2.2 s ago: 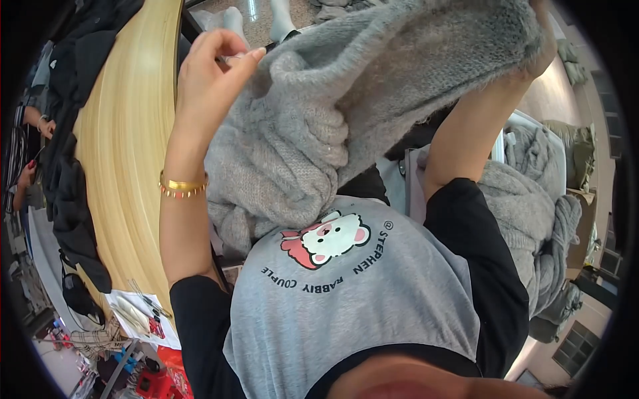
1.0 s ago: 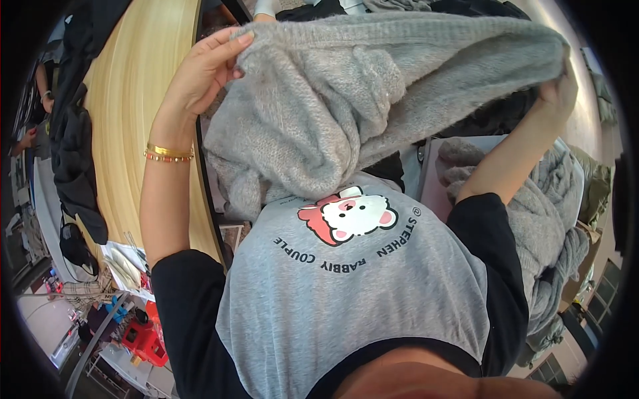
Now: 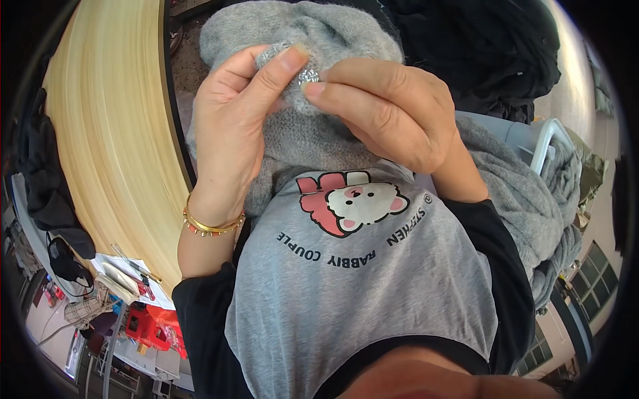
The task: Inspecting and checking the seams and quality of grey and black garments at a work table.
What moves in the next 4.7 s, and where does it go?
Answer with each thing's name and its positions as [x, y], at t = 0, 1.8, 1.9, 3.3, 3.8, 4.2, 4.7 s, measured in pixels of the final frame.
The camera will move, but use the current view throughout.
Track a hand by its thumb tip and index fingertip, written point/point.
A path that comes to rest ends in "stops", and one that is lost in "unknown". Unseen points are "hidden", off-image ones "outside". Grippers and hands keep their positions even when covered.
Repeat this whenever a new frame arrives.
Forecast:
fuzzy grey knit cardigan: [300, 95] [304, 112] [306, 113] [316, 96] [329, 95] [310, 95] [311, 102]
left hand: [291, 58]/[301, 50] [291, 89]/[290, 67] [293, 94]/[297, 72] [295, 99]/[298, 77] [333, 80]/[328, 64] [222, 15]/[232, 3] [293, 50]/[305, 42]
right hand: [336, 91]/[321, 81] [323, 87]/[313, 57] [325, 94]/[320, 70] [344, 86]/[339, 77] [389, 60]/[396, 47] [420, 80]/[408, 70] [327, 71]/[328, 53]

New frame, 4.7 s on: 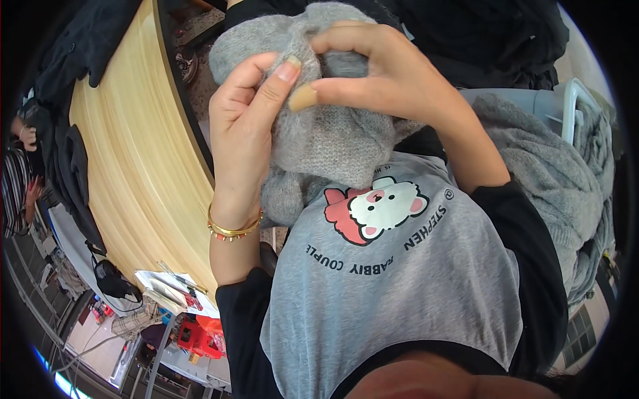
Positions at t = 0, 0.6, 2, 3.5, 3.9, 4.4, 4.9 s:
fuzzy grey knit cardigan: [315, 110] [314, 107] [326, 98] [305, 129] stops
left hand: [282, 65]/[293, 54] [257, 67]/[268, 54] [260, 65]/[282, 47] [306, 112]/[288, 95] [298, 116]/[286, 99] [292, 120]/[289, 105] [299, 128]/[292, 116]
right hand: [324, 76]/[322, 57] [328, 89]/[320, 84] [454, 44]/[429, 22] [326, 105]/[275, 62] [325, 111]/[309, 90] [323, 110]/[318, 87] [329, 117]/[329, 96]

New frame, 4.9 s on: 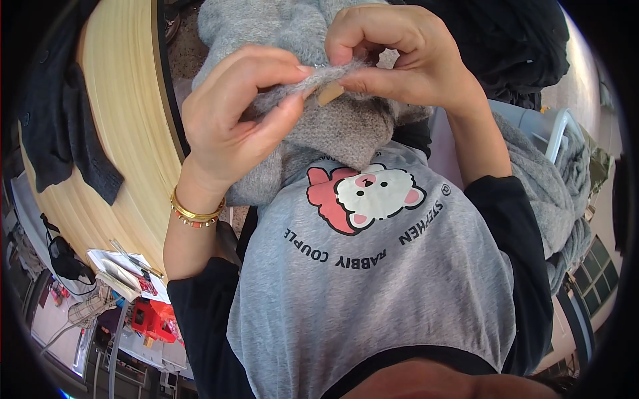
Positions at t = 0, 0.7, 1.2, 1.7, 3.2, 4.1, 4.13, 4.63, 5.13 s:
fuzzy grey knit cardigan: [310, 95] [309, 93] [313, 94] [310, 86] [311, 85] [318, 92] [318, 92] [311, 92] [335, 87]
left hand: [300, 90]/[300, 72] [307, 100]/[306, 89] [308, 103]/[306, 91] [305, 86]/[307, 67] [308, 91]/[311, 71] [275, 64]/[275, 57] [269, 65]/[271, 60] [250, 59]/[265, 58] [259, 73]/[264, 77]
right hand: [342, 83]/[347, 59] [352, 81]/[338, 46] [356, 87]/[356, 73] [361, 72]/[362, 54] [354, 81]/[350, 66] [416, 35]/[407, 17] [414, 45]/[407, 29] [424, 55]/[412, 45] [513, 36]/[508, 27]

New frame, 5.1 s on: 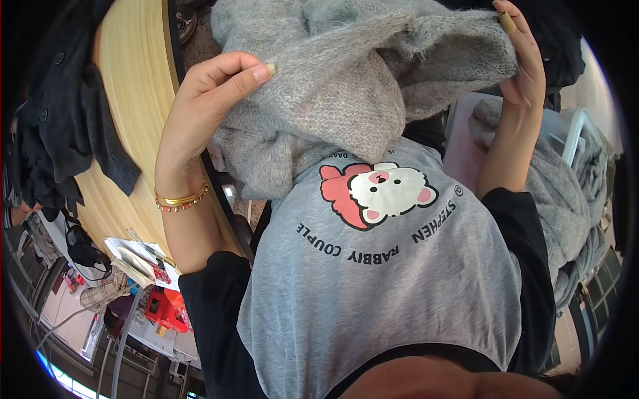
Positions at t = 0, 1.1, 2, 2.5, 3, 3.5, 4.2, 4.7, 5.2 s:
fuzzy grey knit cardigan: [334, 85] [317, 81] [313, 78] [335, 64] [330, 71] [314, 74] [296, 94] [298, 94] [305, 89]
left hand: [262, 75]/[268, 79] [306, 45]/[315, 40] [287, 51]/[302, 34] [284, 20]/[291, 4] [315, 47]/[314, 17] [317, 63]/[292, 34] [288, 87]/[273, 61] [290, 91]/[282, 72] [288, 94]/[284, 75]
right hand: [515, 22]/[508, 13] [326, 59]/[320, 56] [336, 78]/[330, 76] [467, 53]/[444, 18] [380, 59]/[356, 35] [359, 64]/[341, 44] [314, 66]/[283, 40] [330, 80]/[315, 57] [334, 77]/[330, 54]

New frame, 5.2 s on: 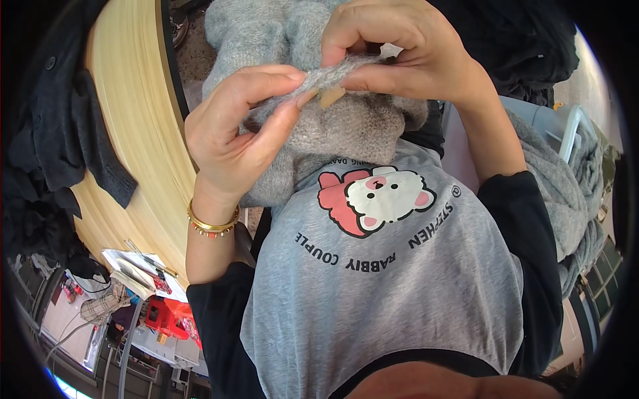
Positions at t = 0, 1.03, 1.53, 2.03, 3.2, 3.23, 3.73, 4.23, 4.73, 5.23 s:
fuzzy grey knit cardigan: [315, 95] [314, 90] [317, 84] [318, 96] [320, 96] [321, 96] [318, 96] [324, 101] [319, 47] [333, 40]
left hand: [294, 99]/[292, 80] [297, 90]/[303, 76] [318, 106]/[325, 98] [260, 68]/[265, 67] [309, 61]/[314, 48] [306, 61]/[311, 47] [294, 57]/[295, 45] [306, 60]/[315, 51] [296, 57]/[310, 39] [315, 32]/[326, 19]
right hand: [347, 83]/[344, 58] [355, 81]/[348, 66] [357, 70]/[338, 65] [426, 56]/[420, 54] [337, 83]/[334, 71] [339, 80]/[335, 70] [331, 84]/[329, 69] [356, 95]/[351, 86] [354, 85]/[351, 71] [443, 65]/[447, 44]

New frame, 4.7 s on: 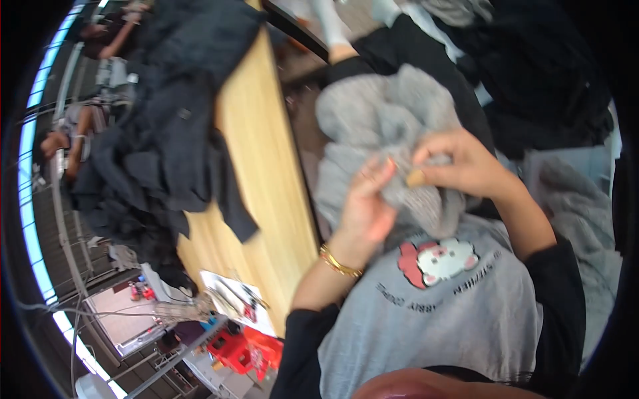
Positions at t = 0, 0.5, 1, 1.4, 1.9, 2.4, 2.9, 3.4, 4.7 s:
fuzzy grey knit cardigan: [394, 155] [401, 151] [400, 163] [403, 178] [405, 183] [394, 185] [398, 192] stops
left hand: [381, 163]/[389, 148] [389, 148]/[395, 136] [432, 183]/[430, 172] [409, 180]/[408, 162] [414, 191]/[398, 167] [402, 188]/[389, 173] [403, 192]/[398, 180] [399, 203]/[400, 193] [401, 198]/[404, 187]
right hand: [417, 180]/[415, 169] [479, 151]/[478, 135] [456, 203]/[452, 194] [443, 196]/[436, 185] [426, 187]/[423, 181] [418, 175]/[410, 175] [425, 189]/[415, 178] [430, 203]/[424, 191] [423, 180]/[425, 186]

